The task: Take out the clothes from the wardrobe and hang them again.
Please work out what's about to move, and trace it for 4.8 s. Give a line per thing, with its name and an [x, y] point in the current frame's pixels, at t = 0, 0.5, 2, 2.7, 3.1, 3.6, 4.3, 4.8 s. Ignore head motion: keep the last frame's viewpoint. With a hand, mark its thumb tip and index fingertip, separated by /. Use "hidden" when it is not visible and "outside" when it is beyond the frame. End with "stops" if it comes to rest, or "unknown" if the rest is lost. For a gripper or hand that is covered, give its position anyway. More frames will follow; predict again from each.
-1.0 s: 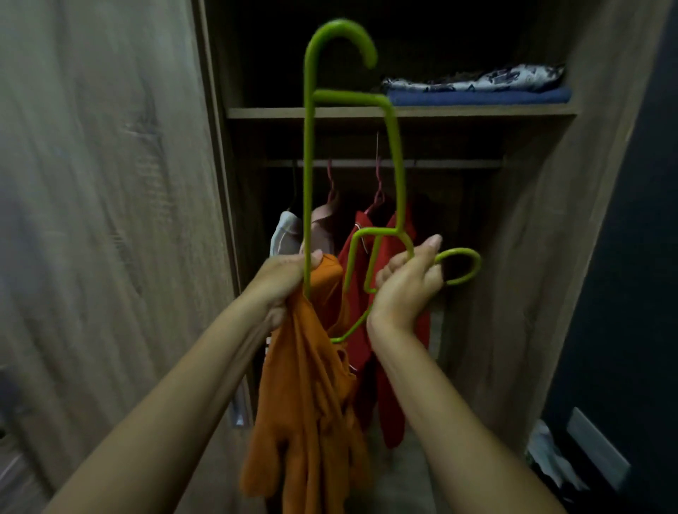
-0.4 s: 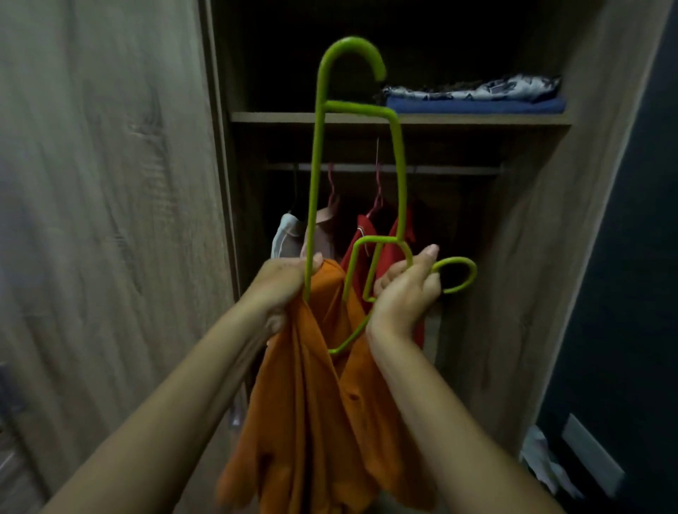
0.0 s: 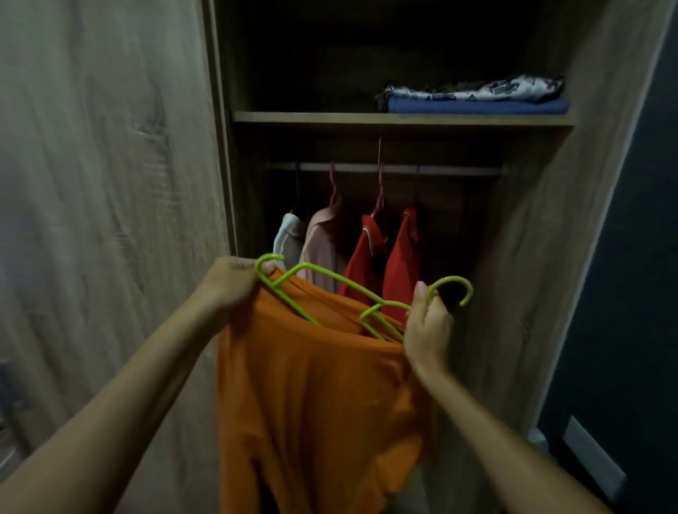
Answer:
green plastic hanger: [371, 302] [369, 281] [491, 245] [461, 192] [459, 207] stops
orange T-shirt: [323, 403] [337, 401] [454, 345] [462, 289] [453, 306] [450, 318] stops
wooden sliding wardrobe door: [114, 244] [114, 244] [114, 244] hidden hidden hidden [96, 185] [56, 194]
left hand: [276, 262]/[281, 278] [335, 247]/[339, 250] [454, 304]/[479, 291] [412, 254]/[415, 215] [399, 260]/[402, 215] [412, 261]/[413, 228] [202, 202]/[187, 170] [171, 218]/[153, 182]
right hand: [422, 284]/[409, 307] [370, 249]/[376, 267] [457, 276]/[455, 283] [464, 217]/[455, 220] [459, 253]/[473, 216] [434, 259]/[465, 231] [251, 249]/[282, 217] [197, 265]/[225, 233]

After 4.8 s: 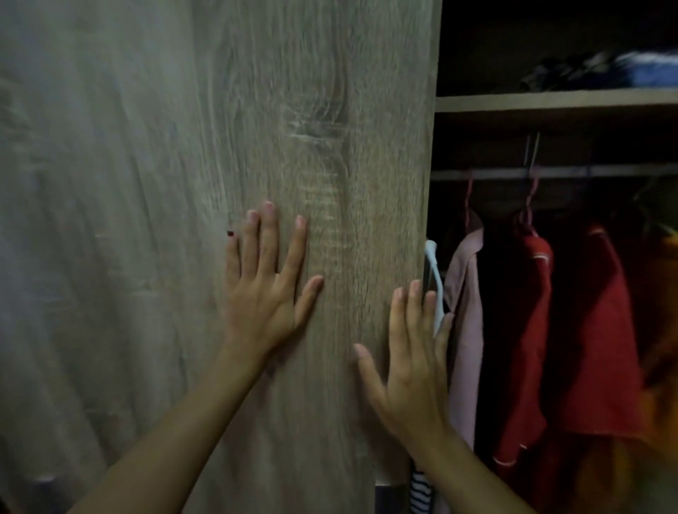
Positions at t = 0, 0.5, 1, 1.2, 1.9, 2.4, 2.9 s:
wooden sliding wardrobe door: [228, 265] [328, 275] [433, 287] [487, 307] [616, 336] [643, 348] [635, 356]
left hand: [319, 268]/[297, 215] [428, 269]/[411, 215] [561, 378]/[592, 301] [633, 374]/[653, 298] outside outside outside
right hand: [361, 338]/[407, 287] [426, 435]/[476, 389] [531, 473]/[596, 436] [583, 460]/[638, 434] outside outside outside

